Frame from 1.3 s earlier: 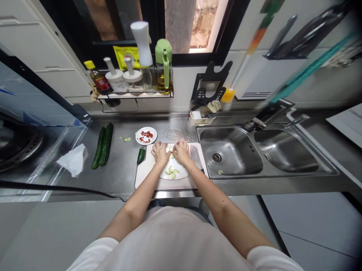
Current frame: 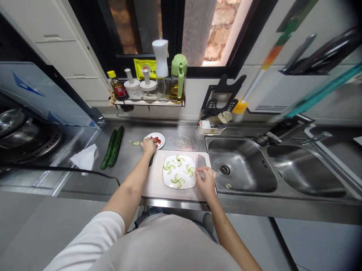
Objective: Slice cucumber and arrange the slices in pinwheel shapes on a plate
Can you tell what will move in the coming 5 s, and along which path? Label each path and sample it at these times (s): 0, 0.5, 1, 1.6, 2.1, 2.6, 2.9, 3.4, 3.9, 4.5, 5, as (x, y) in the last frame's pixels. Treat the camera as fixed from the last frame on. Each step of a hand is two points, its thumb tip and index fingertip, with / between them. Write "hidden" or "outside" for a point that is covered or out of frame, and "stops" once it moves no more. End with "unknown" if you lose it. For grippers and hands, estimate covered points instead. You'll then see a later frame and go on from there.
small red chili piece: hidden hidden (157, 143) (171, 152) (179, 160) (182, 162) (182, 162) (185, 167) (187, 169) stops
left hand: (155, 143)/(157, 142) (156, 141)/(157, 142) (157, 142)/(158, 143) (171, 151)/(170, 153) (176, 158)/(177, 160) (180, 162)/(180, 163) (180, 162)/(181, 162) (185, 168)/(184, 167) (187, 168)/(186, 168) stops
right hand: (197, 171)/(196, 172) (198, 172)/(197, 172) (195, 170)/(193, 170) (189, 163)/(186, 163) (182, 159)/(180, 159) (184, 162)/(182, 163) (190, 161)/(188, 162) (191, 169)/(191, 170) stops

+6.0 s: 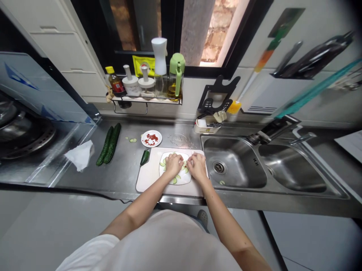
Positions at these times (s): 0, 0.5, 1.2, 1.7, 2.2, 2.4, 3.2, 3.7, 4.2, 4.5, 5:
small red chili piece: hidden hidden hidden hidden (159, 139) (166, 145) (175, 158) (171, 160) (170, 170) (173, 175) (173, 175)
left hand: (183, 161)/(182, 161) (156, 144)/(156, 143) (152, 140)/(152, 140) (152, 140)/(152, 140) (161, 138)/(160, 140) (167, 143)/(165, 144) (177, 160)/(174, 156) (172, 161)/(171, 158) (170, 171)/(170, 169) (171, 174)/(171, 172) (172, 175)/(171, 174)
right hand: (188, 161)/(188, 162) (196, 167)/(196, 168) (199, 171)/(198, 172) (198, 172)/(197, 173) (196, 171)/(195, 172) (193, 168)/(192, 170) (178, 159)/(176, 159) (178, 163)/(176, 164) (176, 172)/(176, 173) (176, 174)/(175, 175) (175, 175)/(175, 177)

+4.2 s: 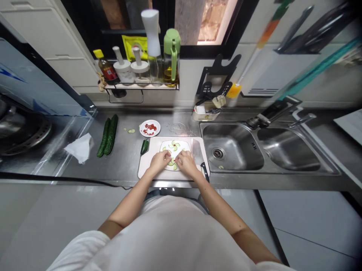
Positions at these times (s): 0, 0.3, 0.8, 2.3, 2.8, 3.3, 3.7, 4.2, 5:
left hand: (170, 158)/(170, 157) (171, 161)/(171, 160) (172, 162)/(172, 161) (173, 162)/(172, 161) (172, 162)/(172, 161) (171, 159)/(171, 159) (169, 154)/(168, 153) (151, 136)/(152, 134) (150, 133)/(150, 133)
right hand: (177, 159)/(176, 160) (176, 161)/(176, 162) (175, 162)/(175, 164) (178, 161)/(179, 161) (179, 160)/(179, 161) (182, 158)/(182, 159) (182, 159)/(182, 161) (186, 159)/(185, 161) (188, 158)/(187, 161)

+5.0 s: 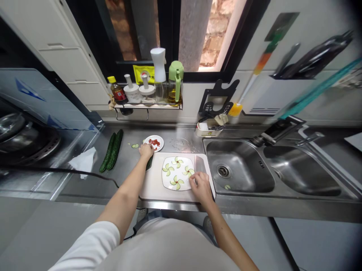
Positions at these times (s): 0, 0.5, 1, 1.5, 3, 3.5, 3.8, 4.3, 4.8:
small red chili piece: hidden (157, 147) (167, 156) (169, 163) (166, 167) stops
left hand: (153, 148)/(152, 148) (158, 147)/(157, 147) (167, 157)/(165, 155) (170, 162)/(168, 162) (164, 166)/(163, 164) stops
right hand: (191, 178)/(190, 180) (189, 177)/(188, 179) (180, 163)/(178, 165) (172, 162)/(170, 162) (169, 167)/(169, 169) stops

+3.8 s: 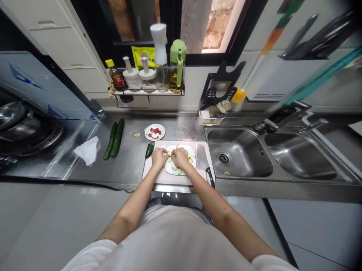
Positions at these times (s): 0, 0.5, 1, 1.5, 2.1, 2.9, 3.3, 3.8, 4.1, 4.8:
right hand: (172, 154)/(172, 155) (172, 154)/(172, 155) (173, 153)/(172, 155) (172, 154)/(172, 155) (172, 153)/(171, 155) (205, 165)/(203, 166) (194, 175)/(195, 170) (189, 172)/(194, 168) (192, 171)/(196, 167) (189, 169)/(189, 163)

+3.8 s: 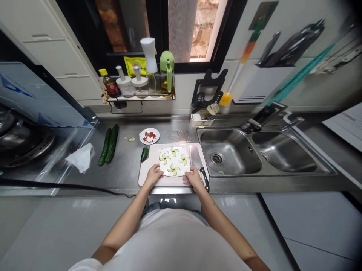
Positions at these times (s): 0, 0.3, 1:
right hand: (184, 172)/(188, 168) (186, 171)/(190, 167) (183, 168)/(183, 163)

